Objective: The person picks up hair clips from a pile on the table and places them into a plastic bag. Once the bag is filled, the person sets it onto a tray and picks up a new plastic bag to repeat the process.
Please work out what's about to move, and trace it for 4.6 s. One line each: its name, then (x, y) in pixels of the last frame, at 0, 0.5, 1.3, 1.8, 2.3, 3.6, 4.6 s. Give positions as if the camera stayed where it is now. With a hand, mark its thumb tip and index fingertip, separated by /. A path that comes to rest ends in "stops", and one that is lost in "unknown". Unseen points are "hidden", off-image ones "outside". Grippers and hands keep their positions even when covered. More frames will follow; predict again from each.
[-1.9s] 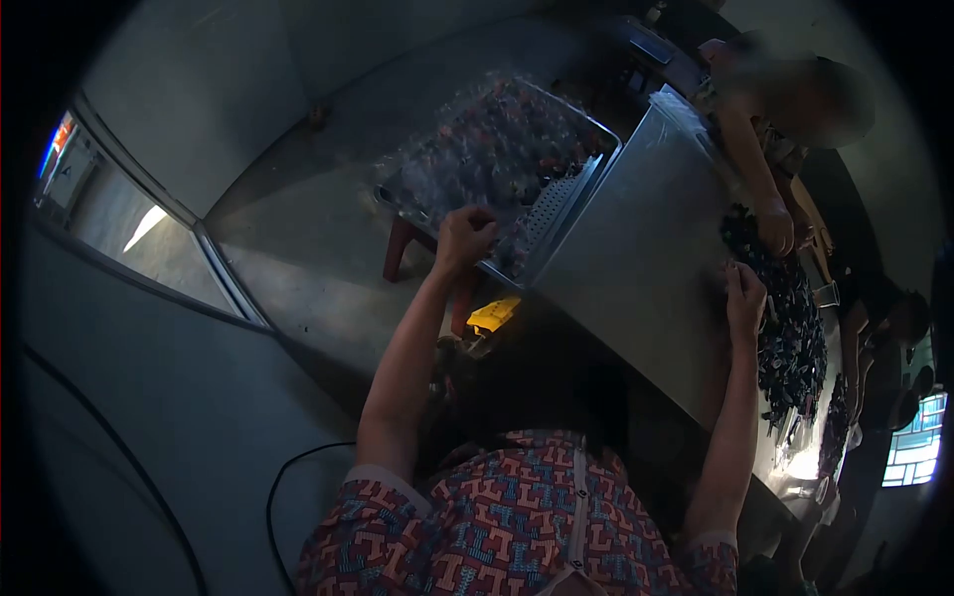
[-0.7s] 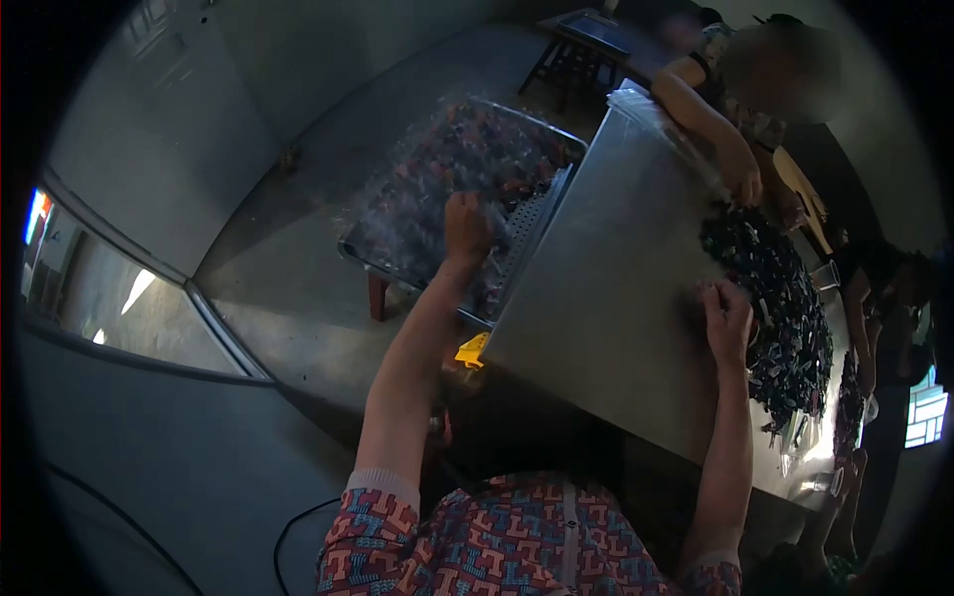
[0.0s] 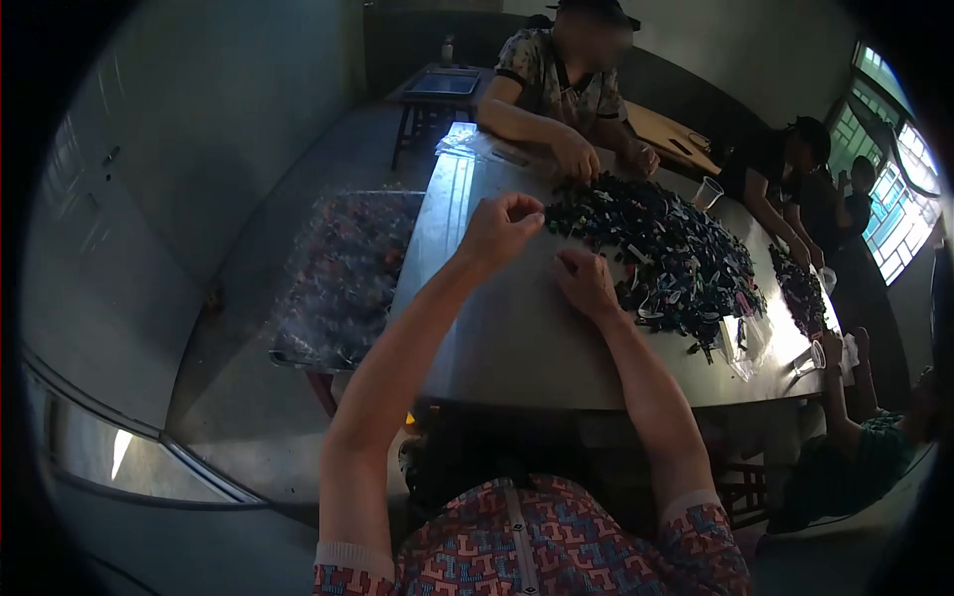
left hand: (542, 219)/(540, 212) (512, 227)/(512, 226) (514, 230)/(514, 228) (517, 231)/(518, 230) stops
right hand: (555, 258)/(556, 256) (538, 264)/(538, 235) (569, 246)/(581, 224) (593, 247)/(604, 232) (637, 276)/(646, 251) (747, 336)/(750, 329) (746, 336)/(745, 335)

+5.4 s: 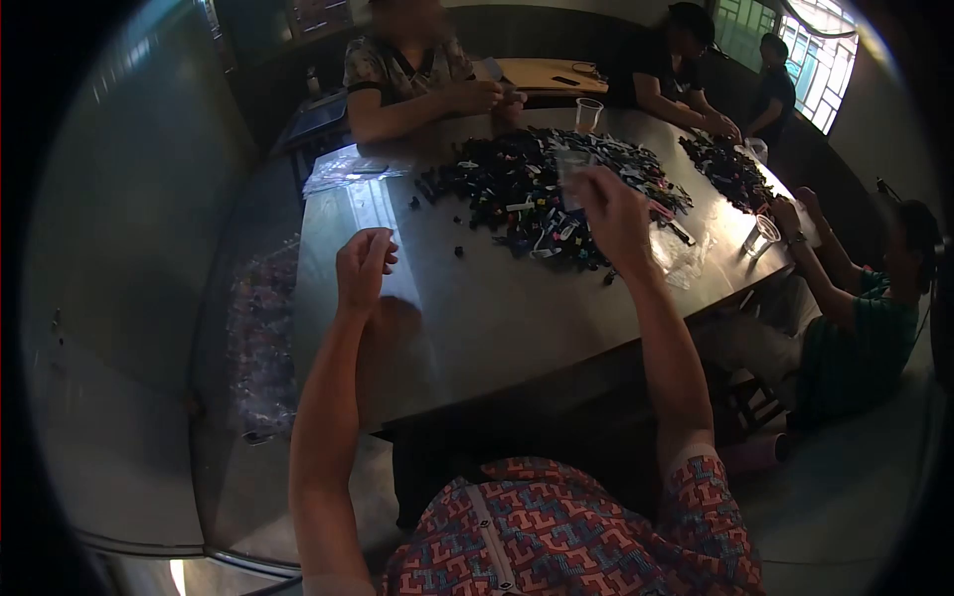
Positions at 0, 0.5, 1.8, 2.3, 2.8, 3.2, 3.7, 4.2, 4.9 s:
small clear plastic bag: (574, 179) (397, 237) (401, 235) (412, 238) (394, 253) stops
left hand: (382, 231)/(391, 235) (368, 243)/(383, 239) (401, 250)/(403, 239) (400, 263)/(403, 244) (400, 272)/(390, 220) stops
right hand: (583, 181)/(579, 175) (404, 229)/(399, 210) (410, 240)/(409, 229) (407, 256)/(399, 241) (408, 263)/(403, 259) (407, 275)/(395, 266) (409, 259)/(409, 257) (485, 215)/(477, 207) (487, 238)/(478, 227)

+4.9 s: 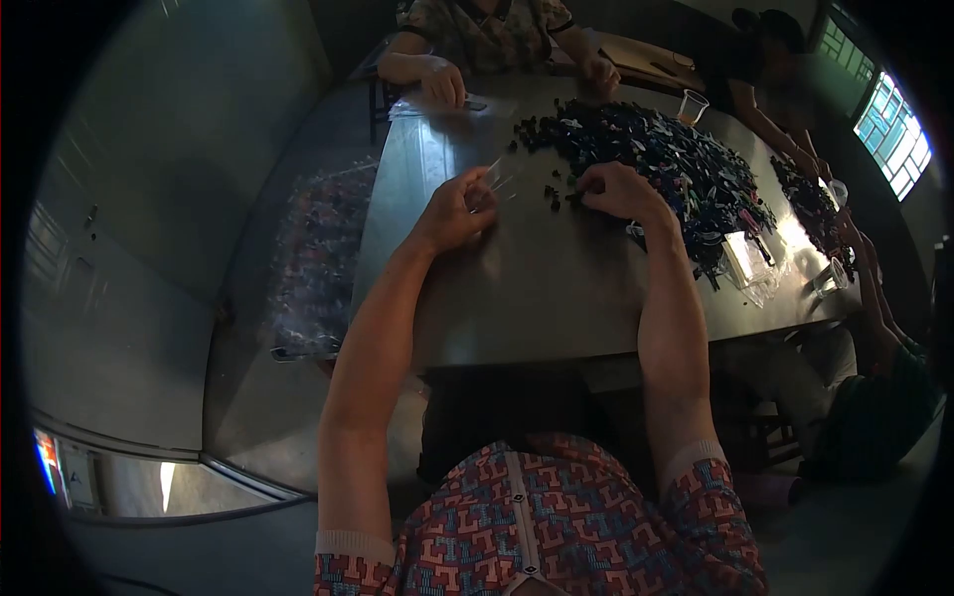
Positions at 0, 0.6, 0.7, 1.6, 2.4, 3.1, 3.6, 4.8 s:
small dark hair clip: (575, 191) (557, 175) (537, 171) (507, 179) hidden hidden hidden hidden
right hand: (589, 200)/(580, 187) (568, 183)/(565, 173) (547, 180)/(541, 166) (512, 185)/(512, 170) (592, 194)/(584, 183) (569, 178)/(568, 170) (554, 205)/(558, 193) (619, 177)/(625, 172)

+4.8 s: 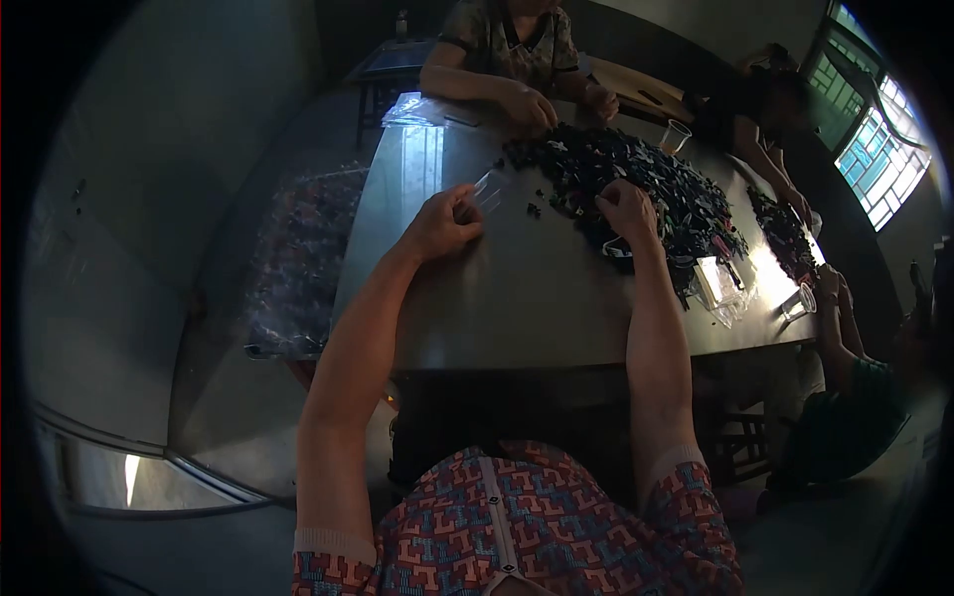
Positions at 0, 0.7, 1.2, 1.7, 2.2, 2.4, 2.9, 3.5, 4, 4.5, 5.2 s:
small clear plastic bag: (483, 194) (480, 199) (483, 197) (481, 197) (479, 197) (479, 200) (487, 192) (490, 200) (422, 160) (253, 277) (341, 305)
long dark hair clip: hidden (570, 202) (495, 189) (480, 194) hidden hidden hidden hidden hidden hidden hidden
left hand: (481, 229)/(481, 192) (481, 229)/(481, 193) (479, 229)/(478, 201) (477, 230)/(477, 201) (481, 228)/(478, 201) (483, 231)/(480, 206) (492, 227)/(499, 198) (483, 200)/(483, 200) (420, 146)/(421, 149) (236, 265)/(239, 259) (355, 305)/(353, 304)
right hand: (600, 200)/(606, 195) (573, 202)/(577, 197) (513, 188)/(514, 183) (502, 192)/(492, 177) (499, 198)/(495, 188) (490, 199)/(482, 188) (504, 200)/(495, 187) (504, 199)/(500, 195) (517, 194)/(512, 194) (502, 212)/(501, 208) (501, 211)/(499, 211)

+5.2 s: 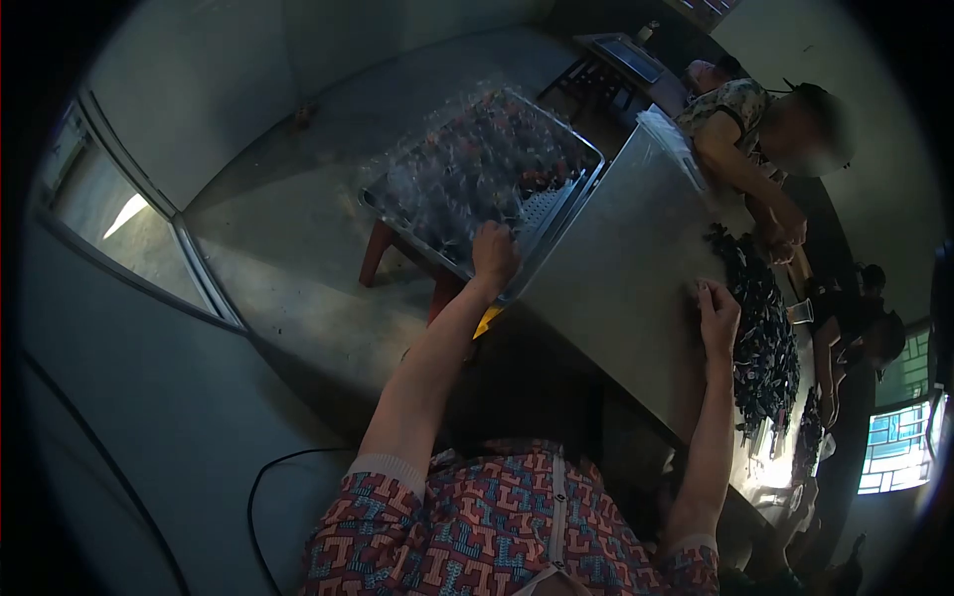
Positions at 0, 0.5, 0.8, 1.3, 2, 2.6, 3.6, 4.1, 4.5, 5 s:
small clear plastic bag: hidden hidden hidden hidden hidden hidden (771, 435) (766, 439) (765, 442) (793, 432)
left hand: (513, 242)/(510, 239) (493, 254)/(492, 247) (497, 245)/(493, 241) (511, 233)/(506, 218) (539, 279)/(546, 265) (521, 245)/(526, 234) (731, 297)/(730, 295) (720, 291)/(718, 291) stops
right hand: (704, 285)/(699, 281) (703, 285)/(700, 281) (702, 285)/(699, 281) (702, 286)/(699, 282) (708, 290)/(706, 285) (703, 291)/(702, 286) (763, 435)/(766, 435) (772, 442)/(769, 439) (778, 441)/(773, 441) (799, 441)/(793, 436)

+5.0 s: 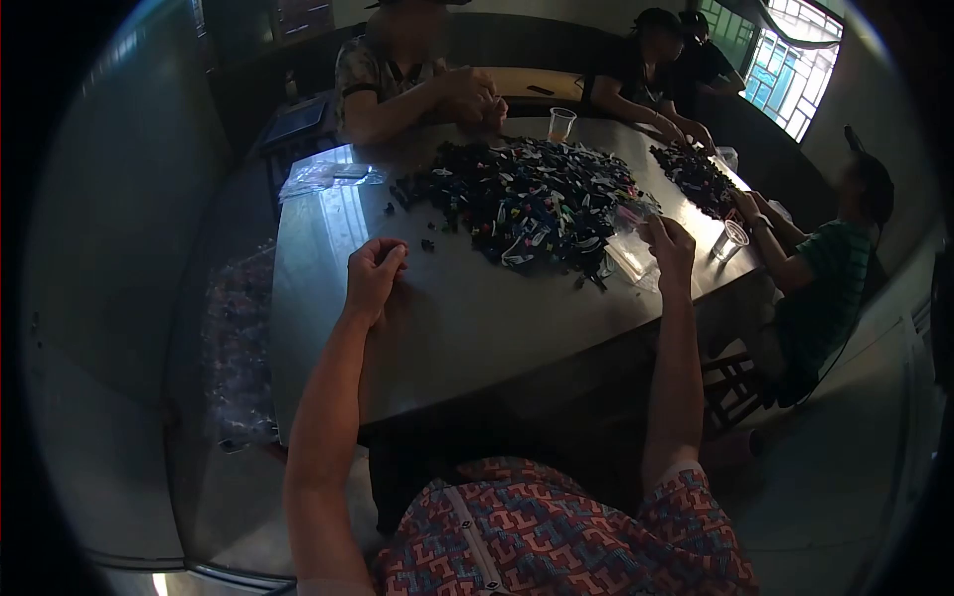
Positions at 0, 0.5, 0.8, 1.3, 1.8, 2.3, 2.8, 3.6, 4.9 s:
small clear plastic bag: (638, 218) (418, 247) (399, 252) (412, 251) (409, 238) (411, 250) (411, 263) (404, 271) (387, 237)
left hand: (400, 246)/(406, 245) (378, 228)/(426, 250) (394, 241)/(416, 241) (398, 243)/(411, 238) (404, 249)/(410, 244) (413, 263)/(422, 245) (413, 278)/(409, 232) (418, 280)/(422, 246) (399, 270)/(397, 240)
right hand: (650, 216)/(644, 219) (430, 253)/(428, 243) (416, 281)/(414, 267) (434, 244)/(432, 234) (409, 238)/(412, 227) (405, 236)/(408, 228) (412, 274)/(410, 262) (401, 281)/(403, 274) (519, 287)/(517, 266)

